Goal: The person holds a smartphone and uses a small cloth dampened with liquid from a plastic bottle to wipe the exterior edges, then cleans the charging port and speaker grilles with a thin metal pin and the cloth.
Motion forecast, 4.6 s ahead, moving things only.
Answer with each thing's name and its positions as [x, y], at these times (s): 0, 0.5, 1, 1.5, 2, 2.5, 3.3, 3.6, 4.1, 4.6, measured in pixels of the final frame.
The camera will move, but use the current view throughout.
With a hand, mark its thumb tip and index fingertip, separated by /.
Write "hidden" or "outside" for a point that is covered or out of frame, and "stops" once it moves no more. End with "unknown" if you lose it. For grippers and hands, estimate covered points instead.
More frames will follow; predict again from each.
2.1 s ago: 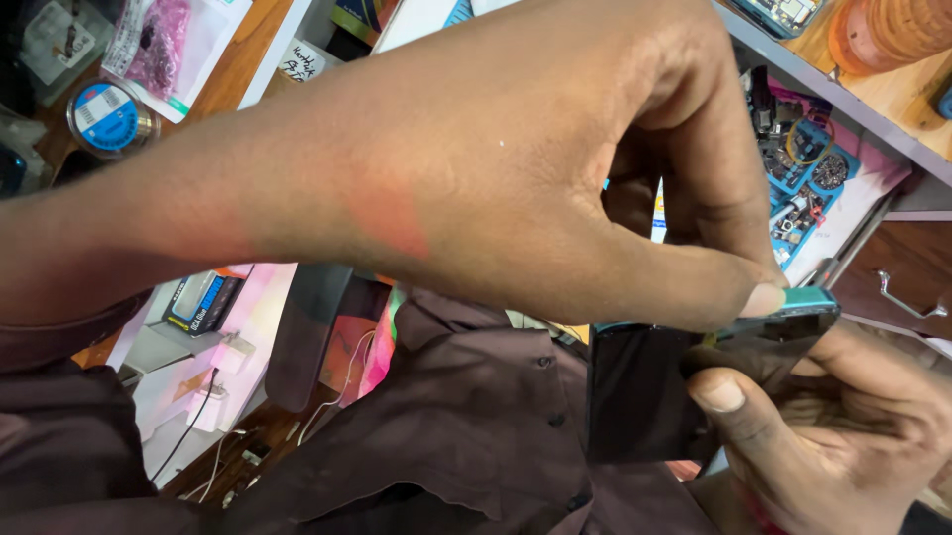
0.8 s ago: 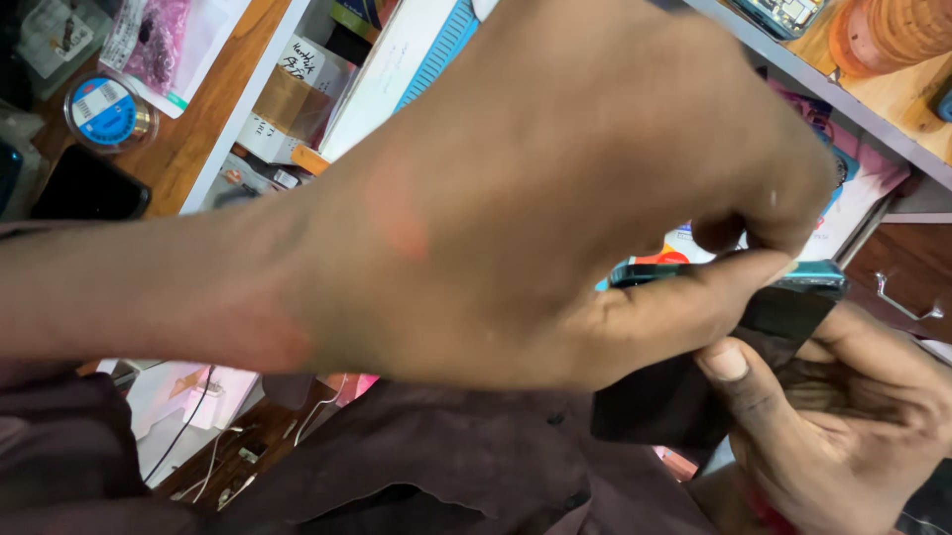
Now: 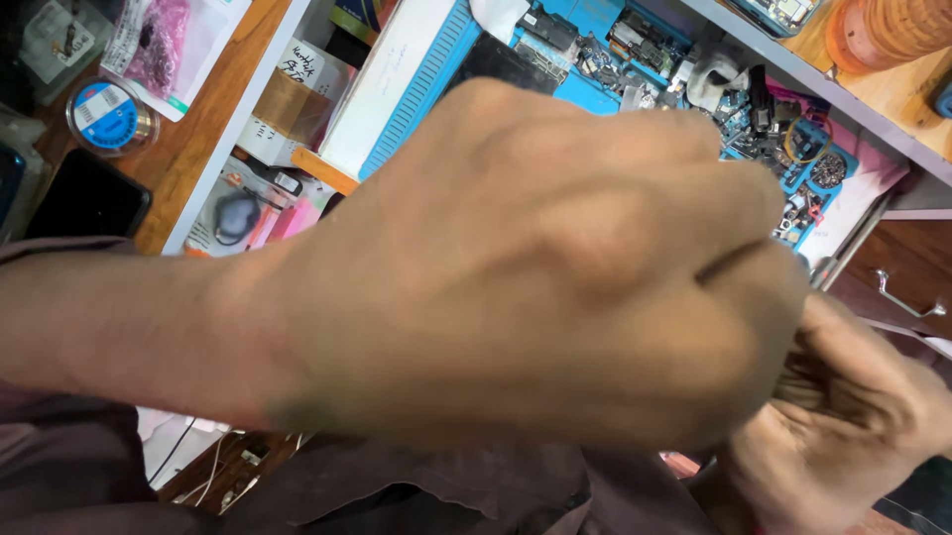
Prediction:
teal-edged smartphone: hidden hidden hidden hidden [624, 360] [677, 403] hidden hidden [638, 369] [681, 350]
left hand: [630, 263]/[593, 289] [647, 362]/[590, 344] [627, 315]/[590, 342] [627, 289]/[607, 319] [782, 141]/[799, 131] [625, 244]/[657, 223] [579, 321]/[564, 314] [577, 323]/[564, 300] [740, 250]/[729, 220] [726, 282]/[713, 262]
right hand: [720, 335]/[763, 279] [701, 332]/[745, 268] [688, 339]/[727, 276] [682, 335]/[722, 283] [681, 337]/[711, 299] [696, 325]/[733, 277] [675, 370]/[704, 307] [696, 349]/[723, 324] [679, 345]/[741, 368] [708, 341]/[733, 313]

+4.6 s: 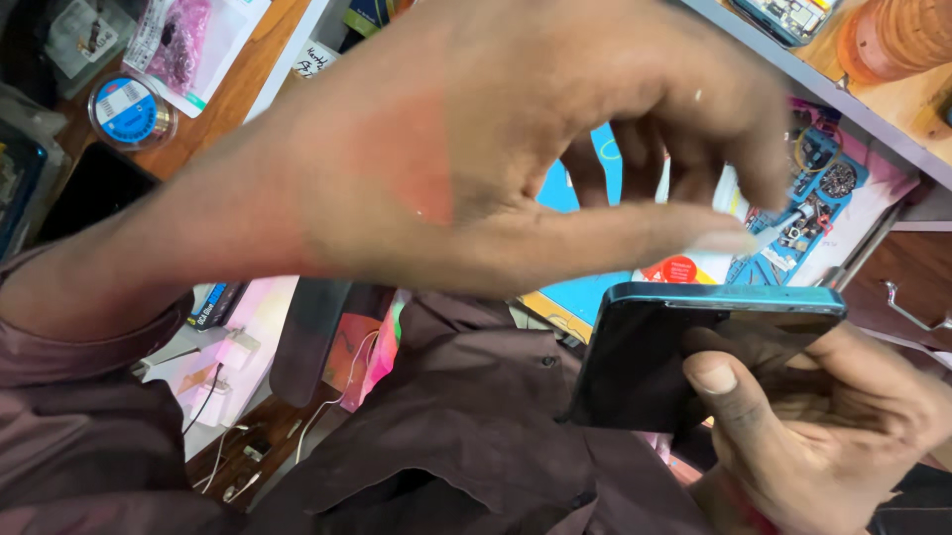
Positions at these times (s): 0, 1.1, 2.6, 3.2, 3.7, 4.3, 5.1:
teal-edged smartphone: [681, 357] [687, 367] [681, 358] [673, 352] [672, 357] [673, 353] [616, 262]
left hand: [726, 284]/[714, 266] [698, 300]/[708, 276] [660, 300]/[642, 278] [667, 280]/[633, 269] [659, 280]/[625, 270] [682, 289]/[649, 278] [600, 287]/[612, 179]
right hand: [708, 348]/[732, 321] [720, 353]/[739, 325] [712, 341]/[730, 326] [702, 340]/[729, 352] [699, 347]/[723, 335] [699, 345]/[730, 310] [623, 243]/[634, 226]

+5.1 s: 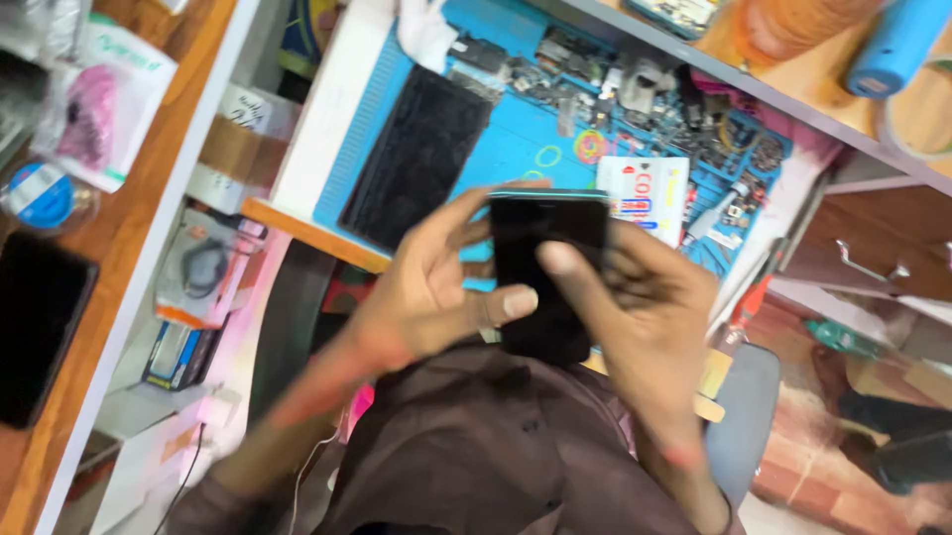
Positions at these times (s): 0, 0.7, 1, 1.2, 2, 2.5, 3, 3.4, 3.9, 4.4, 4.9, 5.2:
teal-edged smartphone: [547, 273] [383, 202] [392, 205] [396, 213] [447, 221] [496, 225] [509, 239] [514, 239] [525, 260] [512, 255] [524, 258] [522, 260]
white and red printed packet: [643, 205] [622, 241] [569, 224] [551, 212] stops
small gray cloth: [643, 86] [643, 86] [643, 86] [643, 86] [643, 86] [653, 162] [596, 190] [595, 194] [604, 238] [587, 209] stops
left hand: [532, 301]/[533, 195] [372, 202]/[347, 144] [382, 205]/[364, 149] [387, 212]/[371, 156] [446, 218]/[446, 193] [494, 226]/[506, 195] [503, 235]/[524, 195] [505, 240]/[527, 197] [521, 251]/[542, 209] [506, 247]/[524, 201] [517, 253]/[532, 225] [511, 256]/[530, 220]
right hand: [552, 255]/[561, 237] [623, 274]/[679, 223] [580, 267]/[604, 227] [602, 253]/[627, 230] [626, 112]/[652, 96] [675, 112]/[649, 128] [612, 212]/[613, 194] [610, 205]/[608, 190] [607, 185]/[587, 195] [601, 209]/[598, 174] [603, 212]/[605, 173] [592, 221]/[599, 153]

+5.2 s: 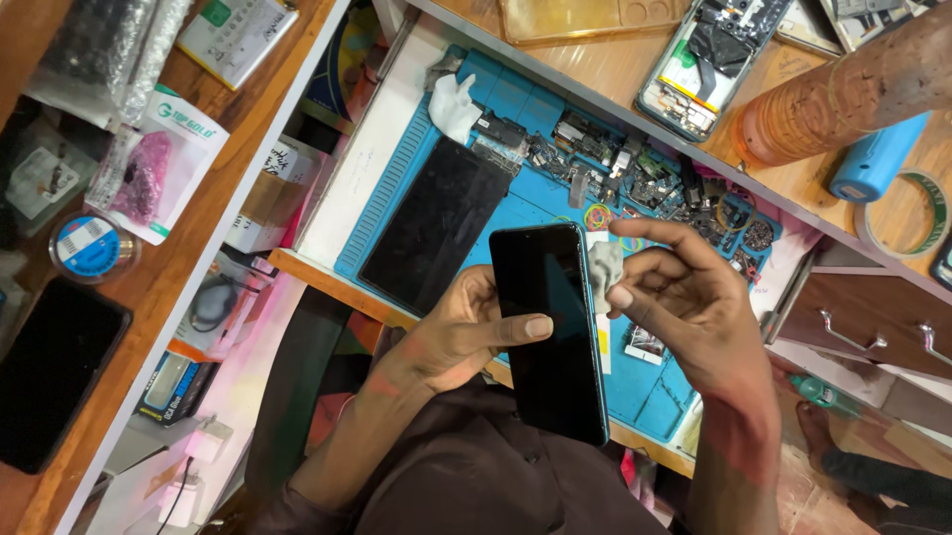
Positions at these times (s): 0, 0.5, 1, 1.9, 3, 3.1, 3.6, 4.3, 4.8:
teal-edged smartphone: [550, 331] [537, 341] [539, 352] [560, 380] [563, 389] [561, 389] [561, 393] [564, 398] [567, 399]
small gray cloth: [605, 273] [599, 274] [614, 281] [655, 303] [662, 314] [658, 312] [659, 314] [661, 320] [664, 322]
plastic bottle of orange liquid: [848, 95] [857, 90] [800, 239] [832, 260] [857, 278] [856, 281] [855, 297] [865, 299] [864, 313]
left hand: [541, 328]/[558, 291] [524, 337]/[541, 290] [529, 352]/[549, 301] [547, 383]/[558, 341] [547, 392]/[537, 366] [546, 391]/[533, 369] [545, 395]/[517, 370] [546, 402]/[515, 370] [548, 404]/[507, 374]
right hand: [616, 296]/[624, 232] [807, 115]/[895, 63] [756, 211]/[852, 162] [754, 236]/[783, 191] [736, 255]/[772, 211] [736, 255]/[772, 210] [742, 251]/[783, 205] [736, 256]/[777, 209] [731, 258]/[774, 212]

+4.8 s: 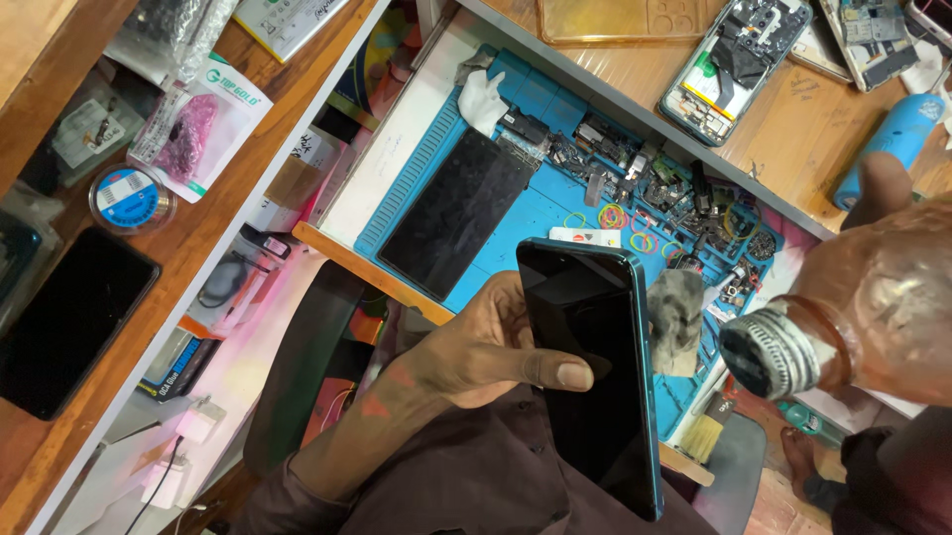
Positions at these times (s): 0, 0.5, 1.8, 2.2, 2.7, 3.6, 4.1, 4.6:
teal-edged smartphone: [592, 373] [598, 374] [604, 334] [603, 309] [603, 287] [581, 261] [592, 286] [625, 294]
small gray cloth: [675, 321] [682, 320] [679, 279] [689, 270] [686, 227] [685, 266] [664, 230] [696, 261]
plastic bottle of orange liquid: [872, 305] [864, 303] [865, 103] stops
left hand: [575, 377]/[534, 349] [581, 376]/[563, 348] [596, 344]/[605, 302] [605, 331]/[618, 286] [606, 314]/[604, 277] [588, 289]/[587, 245] [607, 311]/[612, 246] [626, 322]/[629, 265]
right hand: [743, 259]/[786, 214] [738, 274]/[787, 229] [804, 206]/[812, 198] [722, 261]/[715, 243] [711, 242]/[742, 220] [715, 249]/[739, 236] [677, 241]/[709, 219] [699, 266]/[726, 256]

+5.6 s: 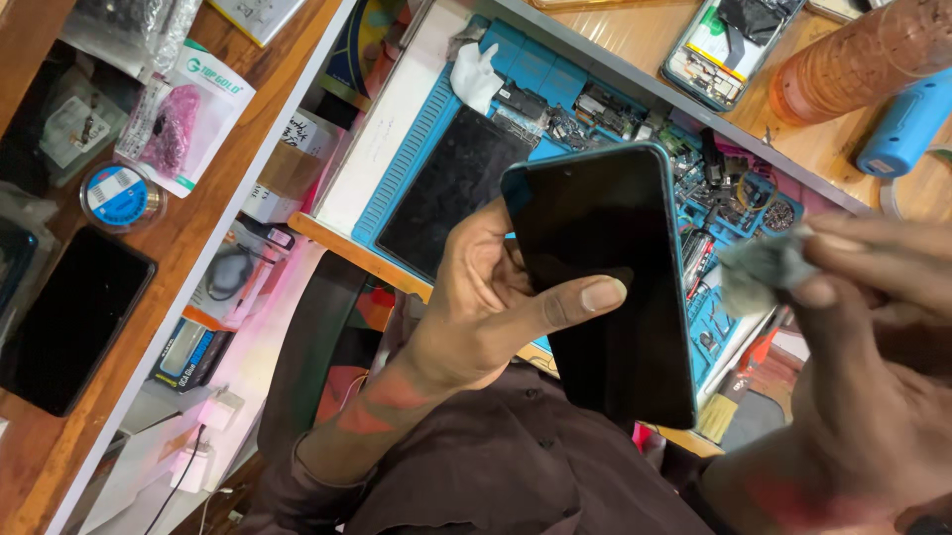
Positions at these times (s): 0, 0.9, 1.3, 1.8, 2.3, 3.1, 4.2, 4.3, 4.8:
teal-edged smartphone: [605, 282] [529, 238] [513, 242] [623, 294] [640, 311] [563, 246] [568, 206] [569, 213] [560, 230]
small gray cloth: [763, 270] [602, 312] [626, 298] [701, 293] [731, 314] [673, 269] [810, 283] [793, 294] [667, 261]
left hand: [605, 296]/[602, 224] [561, 265]/[549, 206] [554, 274]/[540, 228] [638, 319]/[648, 271] [646, 331]/[664, 290] [585, 276]/[560, 248] [559, 233]/[527, 204] [561, 227]/[529, 204] [584, 252]/[568, 223]
right hand: [805, 284]/[817, 270] [613, 306]/[625, 280] [628, 281]/[669, 265] [686, 298]/[736, 297] [724, 298]/[764, 328] [685, 266]/[721, 263] [830, 278]/[838, 269] [824, 286]/[834, 280] [680, 263]/[707, 235]

